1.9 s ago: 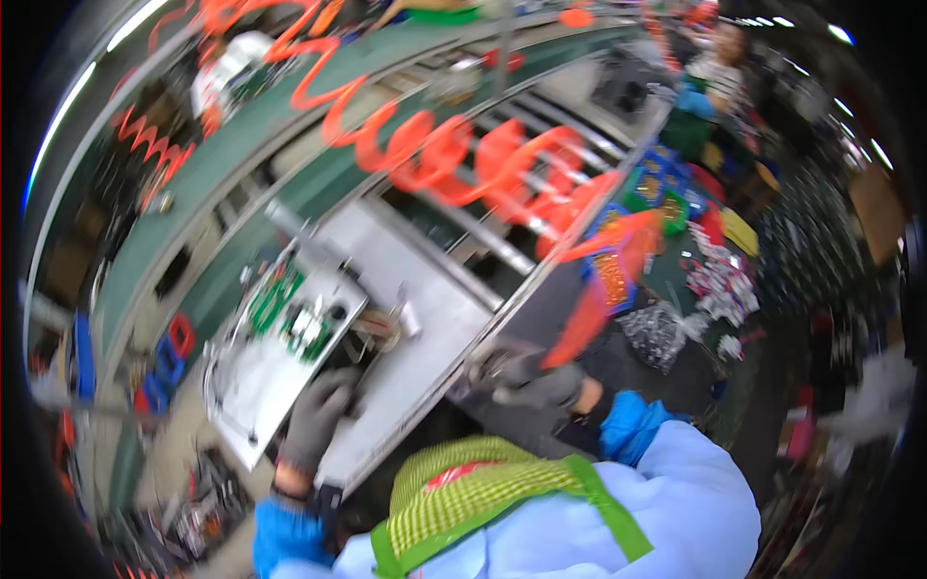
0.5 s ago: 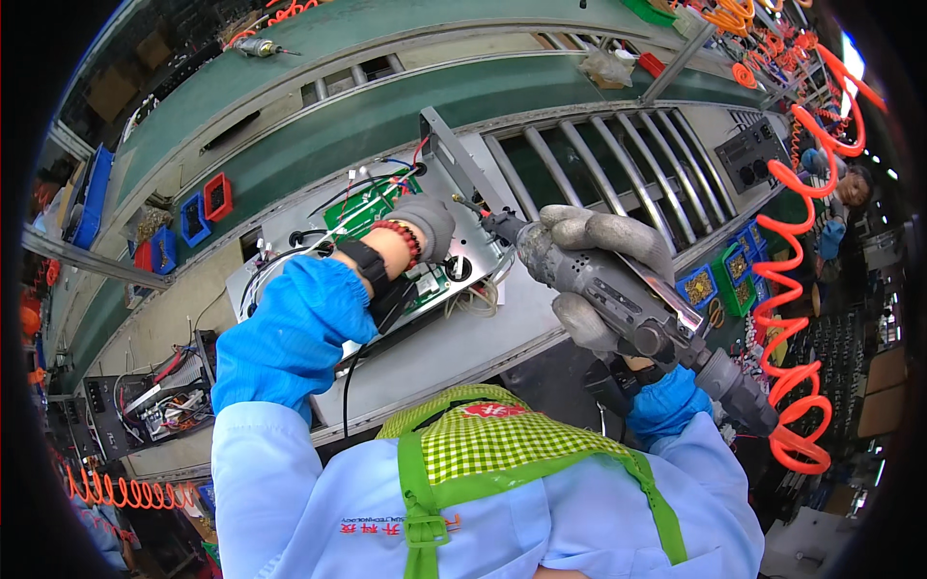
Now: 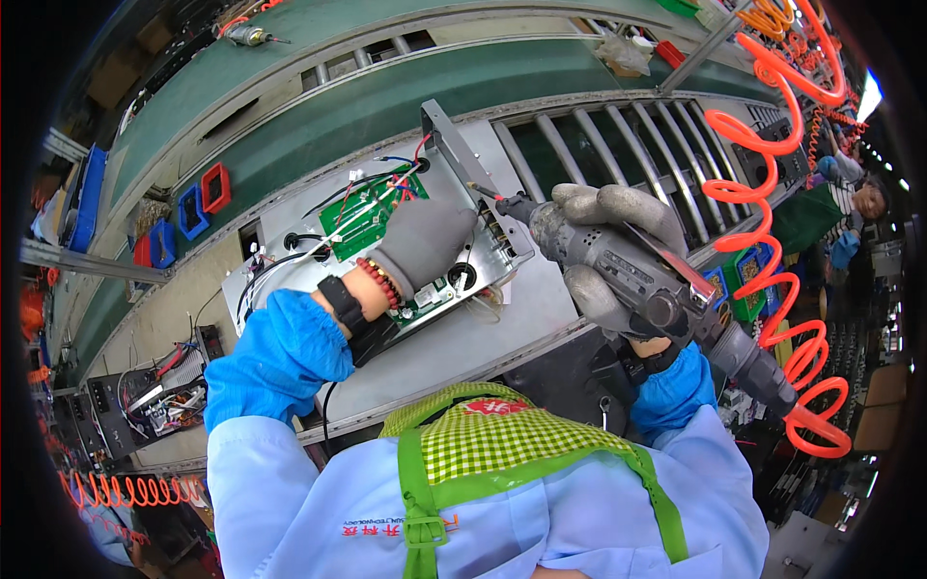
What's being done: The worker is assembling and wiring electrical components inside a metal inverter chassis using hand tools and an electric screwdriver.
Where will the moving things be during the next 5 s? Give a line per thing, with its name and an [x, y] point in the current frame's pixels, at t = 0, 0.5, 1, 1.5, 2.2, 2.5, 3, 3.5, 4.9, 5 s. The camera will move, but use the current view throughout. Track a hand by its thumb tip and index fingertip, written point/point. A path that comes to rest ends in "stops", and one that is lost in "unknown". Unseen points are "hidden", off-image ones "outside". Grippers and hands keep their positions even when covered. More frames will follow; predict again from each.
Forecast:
gray pneumatic screwdriver: [637, 278] [628, 248] [619, 234] [607, 228] [537, 143] [562, 151] [558, 151] [498, 144] [464, 124] [469, 123]
left hand: [451, 238]/[456, 230] [453, 199]/[438, 173] [441, 187]/[450, 187] [447, 193]/[450, 194] [431, 224]/[431, 214] [439, 215]/[438, 212] [441, 212]/[441, 213] [441, 215]/[439, 210] [448, 220]/[445, 220] [450, 220]/[446, 219]
right hand: [564, 288]/[606, 199] [556, 266]/[597, 169] [556, 244]/[587, 151] [541, 224]/[570, 141] [466, 159]/[477, 106] [483, 163]/[504, 102] [483, 170]/[498, 113] [442, 173]/[448, 132] [425, 163]/[431, 133] [429, 161]/[436, 132]

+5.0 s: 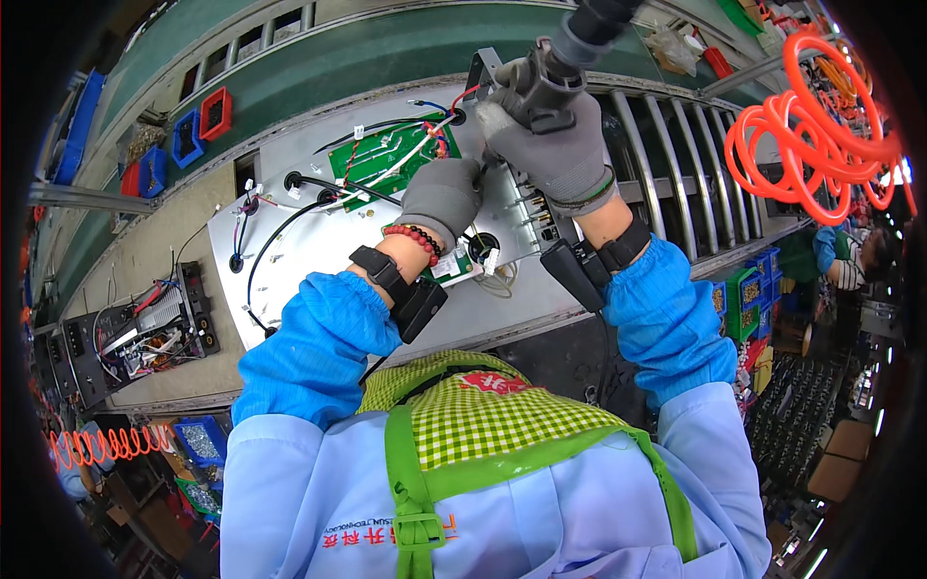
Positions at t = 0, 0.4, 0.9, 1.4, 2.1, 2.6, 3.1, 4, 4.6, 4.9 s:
gray pneumatic screwdriver: [542, 84] [544, 75] [664, 336] [621, 383] [586, 416] stops
inverter chassis with silver top plate and green boards: [365, 224] [365, 224] [383, 213] [549, 192] [746, 177] stops
open inverter chassis with black panel and exposed wiring: [145, 336] [145, 336] [145, 336] [145, 336] [148, 338] [167, 336] [211, 337] [342, 350] stops
gray pallet board: [478, 313] [478, 313] [481, 305] [547, 285] [696, 227] [696, 227] [696, 227] [696, 227] [696, 227] hidden
beige pallet board: [162, 246] [162, 246] [162, 246] [162, 246] [183, 311] [195, 338] [220, 353] [402, 343] stops
left hand: [478, 181]/[472, 179] [473, 213]/[480, 186] [247, 257]/[219, 241] [444, 212]/[449, 220] [224, 337]/[207, 332] [275, 334]/[250, 321] [189, 316]/[149, 300] [291, 399]/[301, 376] [353, 455]/[373, 443] [452, 477]/[467, 464]
right hand: [485, 116]/[498, 84] [490, 125]/[497, 82] [628, 355]/[644, 320] [571, 417]/[584, 403] [579, 426]/[594, 419] [316, 393]/[303, 361] [311, 311]/[302, 270] [428, 464]/[443, 445] [346, 528]/[346, 525] [266, 501]/[268, 499]

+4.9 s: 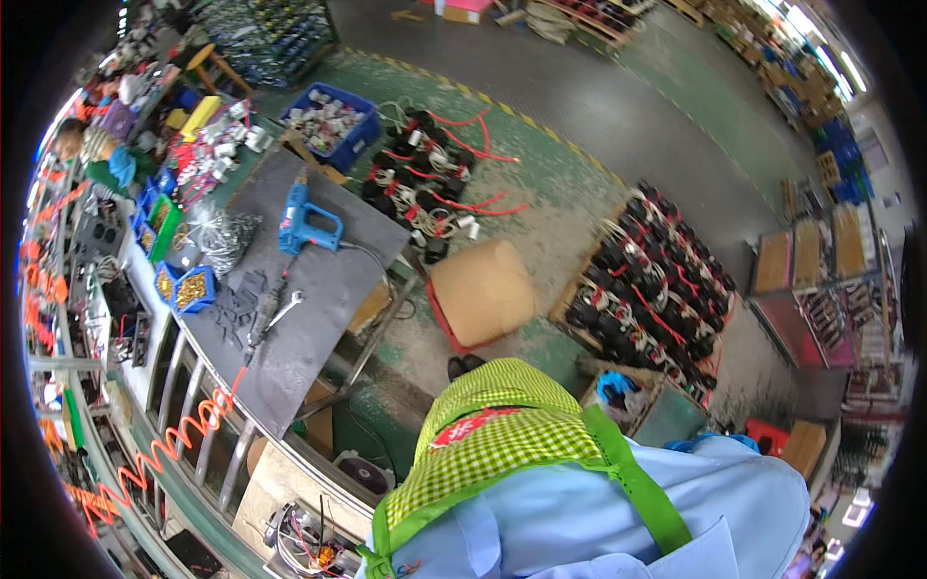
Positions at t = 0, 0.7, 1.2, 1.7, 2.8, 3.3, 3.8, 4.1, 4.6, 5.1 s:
left hand: [307, 472]/[307, 452] [221, 158]/[220, 130] [498, 92]/[509, 79] [747, 193]/[750, 185] [638, 224]/[638, 220] [636, 85]/[641, 84] [681, 99]/[685, 104] [702, 63]/[706, 66] [760, 90]/[764, 94] [838, 185]/[848, 191]
right hand: [622, 486]/[623, 481] [389, 443]/[374, 407] [263, 295]/[293, 290] [593, 268]/[585, 274] [700, 287]/[689, 291] [730, 174]/[729, 184] [735, 200]/[736, 214] [740, 146]/[742, 157] [801, 154]/[805, 162] [842, 235]/[846, 244]

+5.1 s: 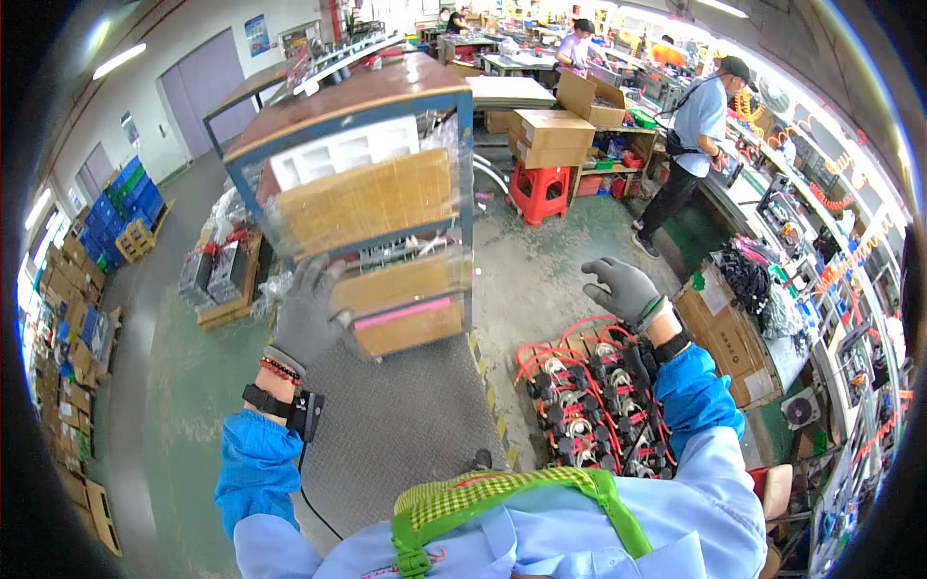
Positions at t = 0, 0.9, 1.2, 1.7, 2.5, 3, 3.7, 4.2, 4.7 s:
metal mounting plate with circuit boards and red wires: hidden [333, 76] [333, 76] [333, 76] [334, 72] [321, 83] [312, 59] [372, 21] hidden
metal mounting plate with circuit boards and red wires: hidden [352, 60] [352, 60] [352, 60] [352, 60] [348, 52] [362, 43] [383, 22] hidden
left hand: [343, 314]/[338, 266] [404, 130]/[377, 110] [381, 137]/[361, 108] [404, 16]/[385, 12] [377, 55]/[368, 54] [376, 63]/[364, 57] [366, 36]/[360, 35] [416, 13]/[411, 12] [410, 27]/[405, 23]
right hand: [590, 290]/[589, 270] [563, 127]/[560, 118] [495, 83]/[488, 74] [493, 65]/[485, 56] [404, 42]/[394, 30] [375, 47]/[370, 43] [387, 31]/[382, 32] [412, 29]/[409, 25] [427, 25]/[421, 20]

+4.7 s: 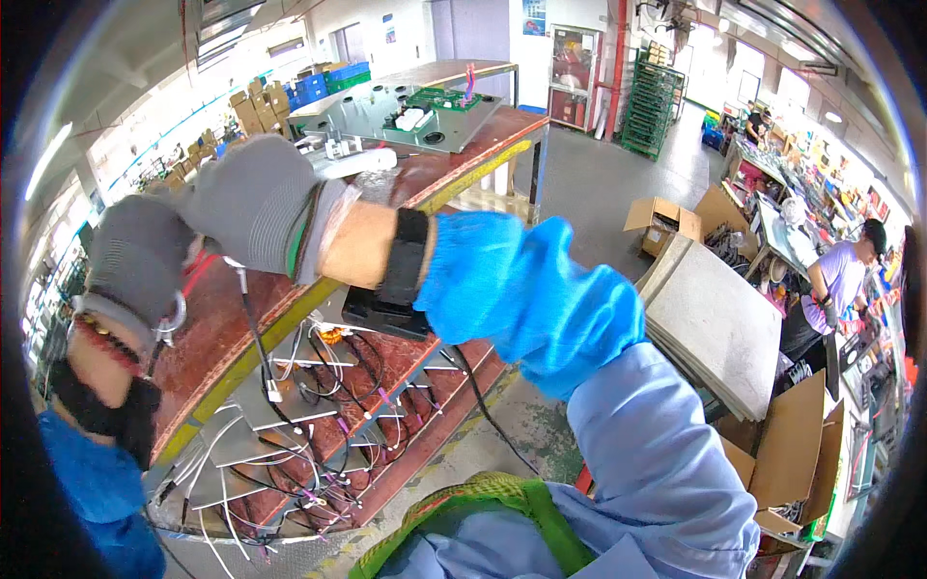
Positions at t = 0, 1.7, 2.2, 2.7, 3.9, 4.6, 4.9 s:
metal mounting plate with circuit boards and red wires: hidden [152, 470] hidden outside hidden hidden hidden
metal mounting plate with circuit boards and red wires: [413, 116] hidden hidden hidden [160, 516] [135, 525] [134, 556]

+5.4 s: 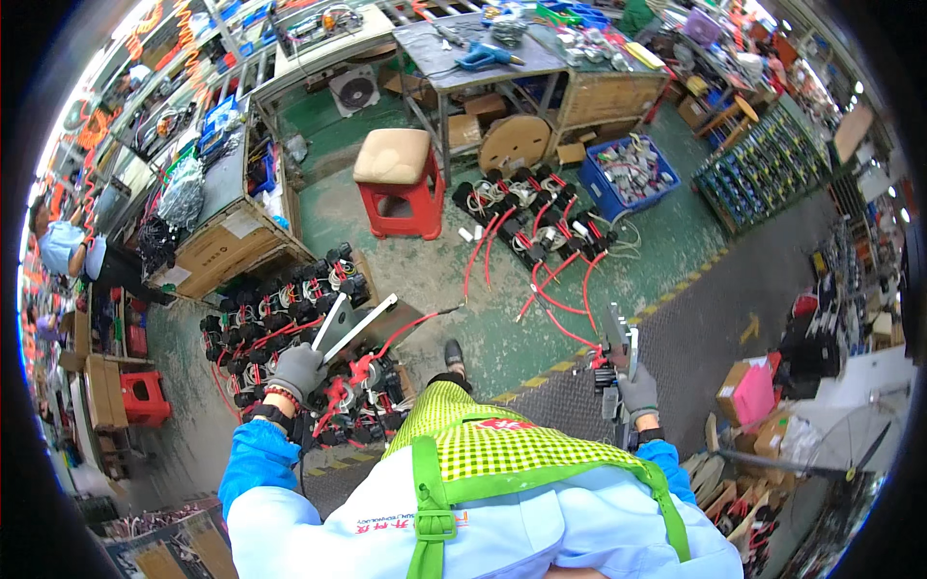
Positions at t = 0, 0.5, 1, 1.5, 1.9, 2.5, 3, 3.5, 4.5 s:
metal mounting plate with circuit boards and red wires: [330, 321] [322, 282] [336, 225] [364, 192] [386, 177] [405, 167] [435, 157] [487, 138] [521, 125]
metal mounting plate with circuit boards and red wires: [365, 329] [353, 289] [375, 230] [414, 195] [432, 181] [442, 171] [472, 151] [523, 129] [539, 143]
metal mounting plate with circuit boards and red wires: [620, 347] [569, 224] [542, 173] [543, 170] [513, 160] [511, 143] stops
left hand: [326, 370]/[315, 365] [315, 324]/[307, 325] [324, 258]/[319, 255] [361, 214]/[353, 207] [384, 190]/[378, 183] [405, 174]/[399, 169] [422, 168]/[418, 169] [470, 151]/[461, 155] [501, 131]/[493, 132]
right hand: [621, 377]/[626, 368] [588, 210]/[595, 207] [547, 147]/[552, 153] [544, 148]/[545, 155] [526, 124]/[531, 131] [513, 109]/[514, 114] [457, 156]/[458, 159] [510, 143]/[512, 145] [545, 150]/[541, 147]

